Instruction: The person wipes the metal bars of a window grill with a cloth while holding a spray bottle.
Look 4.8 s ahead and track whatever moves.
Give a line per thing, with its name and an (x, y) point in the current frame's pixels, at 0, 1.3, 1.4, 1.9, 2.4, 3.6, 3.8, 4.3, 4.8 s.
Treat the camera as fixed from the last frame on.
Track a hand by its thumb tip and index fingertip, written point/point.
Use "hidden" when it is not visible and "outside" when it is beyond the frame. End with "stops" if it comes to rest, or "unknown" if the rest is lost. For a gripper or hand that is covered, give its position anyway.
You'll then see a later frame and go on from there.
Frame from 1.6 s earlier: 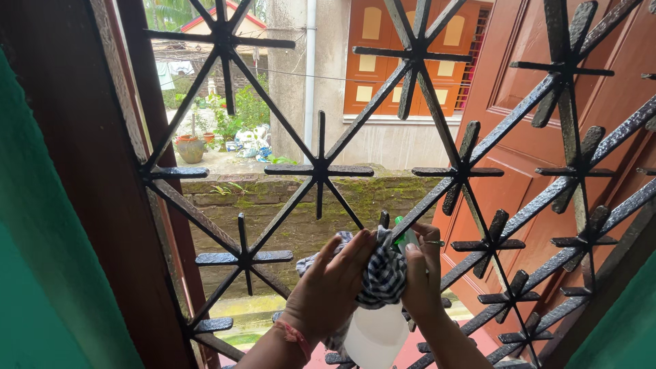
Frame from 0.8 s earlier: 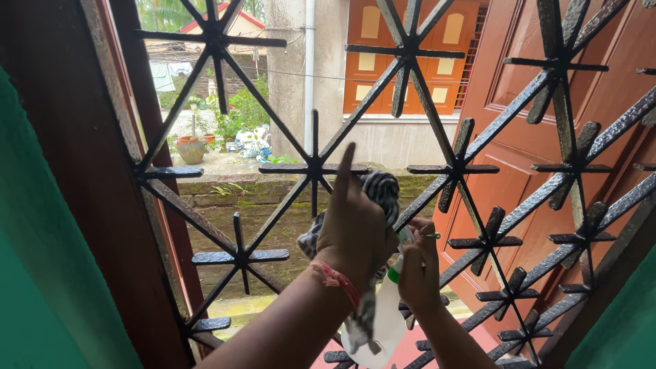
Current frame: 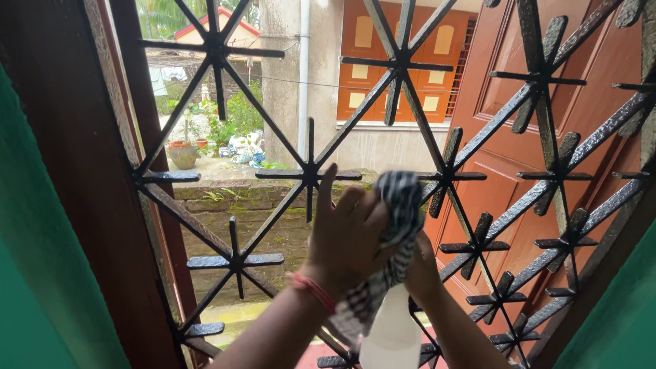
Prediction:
black-and-white checkered cloth: (393, 238) (352, 300) (342, 272) (369, 261) (370, 255) (362, 248) (393, 250) (326, 263) (380, 268)
left hand: (392, 243)/(380, 215) (333, 271)/(326, 256) (323, 244)/(306, 235) (373, 238)/(361, 232) (364, 242)/(346, 239) (369, 213)/(357, 212) (392, 238)/(381, 235) (327, 272)/(327, 248) (370, 233)/(347, 210)
right hand: (408, 232)/(395, 228) (404, 244)/(397, 236) (404, 242)/(397, 236) (403, 234)/(399, 235) (403, 235)/(390, 233) (405, 241)/(396, 233) (411, 235)/(397, 224) (402, 241)/(400, 235) (411, 229)/(402, 237)

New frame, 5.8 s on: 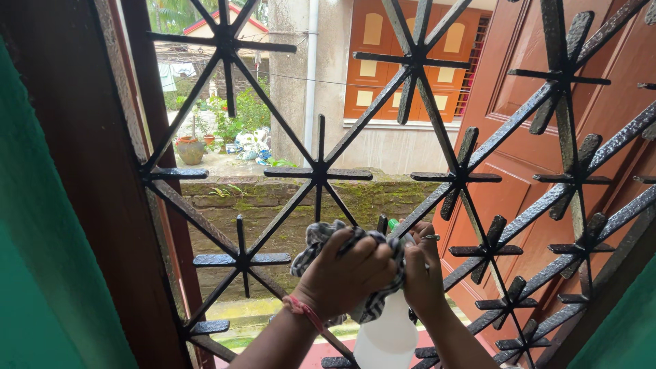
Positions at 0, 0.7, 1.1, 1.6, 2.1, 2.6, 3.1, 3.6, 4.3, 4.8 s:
black-and-white checkered cloth: (359, 261) (358, 278) (361, 296) (379, 278) (368, 267) (362, 276) (371, 273) (349, 271) (333, 288) (364, 315)
white spray bottle with green nozzle: (388, 320) (388, 322) (392, 320) (386, 342) (385, 327) (389, 320) (386, 331) (389, 322) (391, 316) (409, 314)
left hand: (381, 276)/(385, 264) (355, 265)/(333, 236) (373, 261)/(361, 244) (379, 270)/(356, 237) (373, 226)/(358, 241) (364, 261)/(348, 240) (361, 252)/(347, 242) (335, 243)/(338, 255) (366, 329)/(315, 261) (358, 255)/(369, 252)
right hand: (409, 246)/(406, 245) (406, 246)/(406, 245) (411, 245)/(403, 238) (412, 242)/(406, 234) (406, 247)/(404, 245) (405, 248)/(404, 249) (411, 245)/(410, 245) (405, 245)/(406, 247) (393, 274)/(428, 226) (364, 334)/(376, 259)

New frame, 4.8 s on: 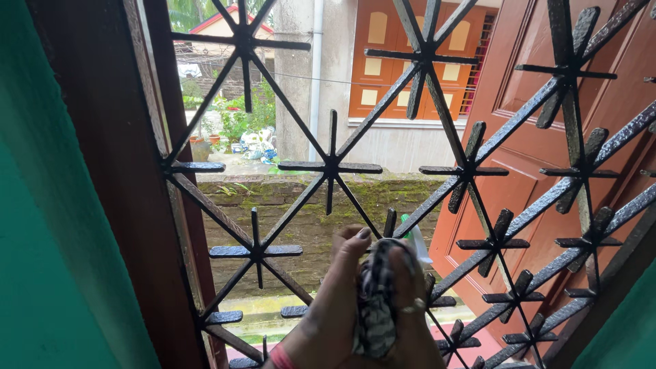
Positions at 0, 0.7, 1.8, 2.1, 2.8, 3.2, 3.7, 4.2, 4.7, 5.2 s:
black-and-white checkered cloth: (377, 299) (368, 290) (374, 303) (373, 264) (415, 313) (431, 307) (344, 318) (401, 313) (406, 301) (385, 272)
white spray bottle with green nozzle: (416, 261) (416, 261) (416, 261) (416, 261) (405, 293) (442, 281) (334, 312) (328, 356) (328, 367) outside
left hand: (372, 242)/(381, 241) (367, 241)/(369, 251) (353, 290)/(347, 287) (350, 293)/(343, 291) (359, 299)/(342, 294) (360, 291)/(347, 271) (321, 231)/(336, 244) (349, 258)/(344, 268) stops
right hand: (377, 318)/(389, 246) (362, 306)/(378, 268) (374, 292)/(377, 237) (354, 289)/(378, 240) (406, 289)/(448, 249) (446, 277)/(485, 246) (335, 317)/(366, 282) (389, 312)/(415, 280) (398, 317)/(392, 274) (383, 286)/(381, 266)

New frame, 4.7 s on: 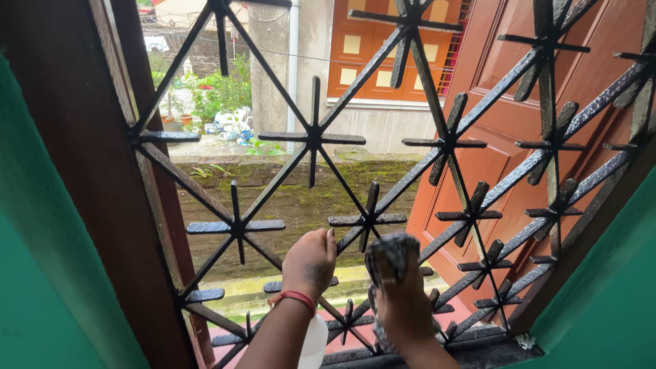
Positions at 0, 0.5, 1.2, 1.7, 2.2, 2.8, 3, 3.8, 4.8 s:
black-and-white checkered cloth: (390, 272) (370, 244) (375, 216) (374, 283) (391, 283) (341, 332) (361, 311) (403, 276) (356, 215)
right hand: (381, 287)/(376, 246) (368, 258)/(366, 238) (370, 231)/(371, 199) (384, 267)/(376, 231) (395, 302)/(384, 283) (371, 316)/(353, 284) (384, 312)/(368, 269) (415, 264)/(416, 225) (358, 252)/(355, 241)

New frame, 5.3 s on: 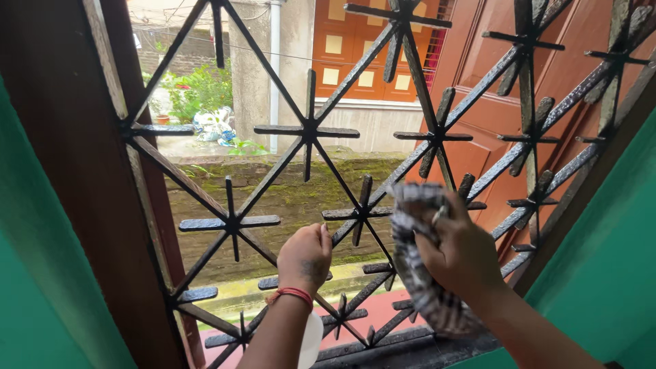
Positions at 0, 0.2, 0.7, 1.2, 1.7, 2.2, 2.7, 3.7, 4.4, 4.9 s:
black-and-white checkered cloth: (422, 251) (375, 215) (374, 239) (446, 247) (364, 193) (373, 221) (395, 237) (370, 213) (415, 222) (379, 185)
right hand: (421, 236)/(412, 209) (379, 211)/(370, 163) (377, 267)/(368, 225) (432, 182)/(422, 160) (343, 197)/(367, 169) (364, 246)/(362, 212) (390, 249)/(396, 202) (365, 233)/(371, 182) (420, 226)/(433, 173) (370, 220)/(382, 194)

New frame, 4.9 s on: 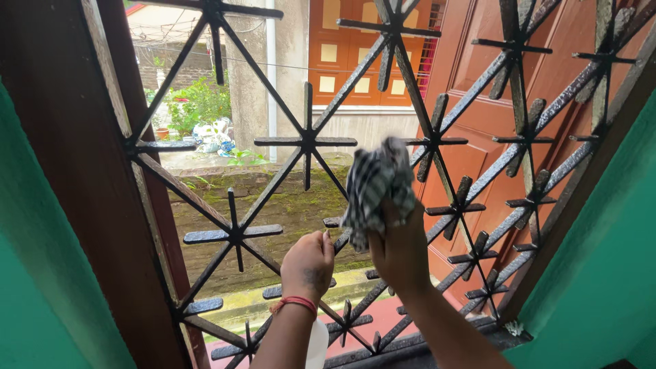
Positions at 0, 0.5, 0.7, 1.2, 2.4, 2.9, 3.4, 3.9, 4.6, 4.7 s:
black-and-white checkered cloth: (377, 190) (361, 203) (363, 239) (404, 185) (370, 293) (357, 237) (347, 218) (408, 269) (330, 197) (340, 208)
right hand: (370, 224)/(381, 198) (347, 224)/(357, 199) (356, 267)/(360, 250) (405, 187)/(415, 170) (368, 284)/(369, 269) (365, 261)/(364, 254) (357, 253)/(361, 244) (400, 263)/(393, 243) (342, 224)/(341, 206) (354, 245)/(350, 216)

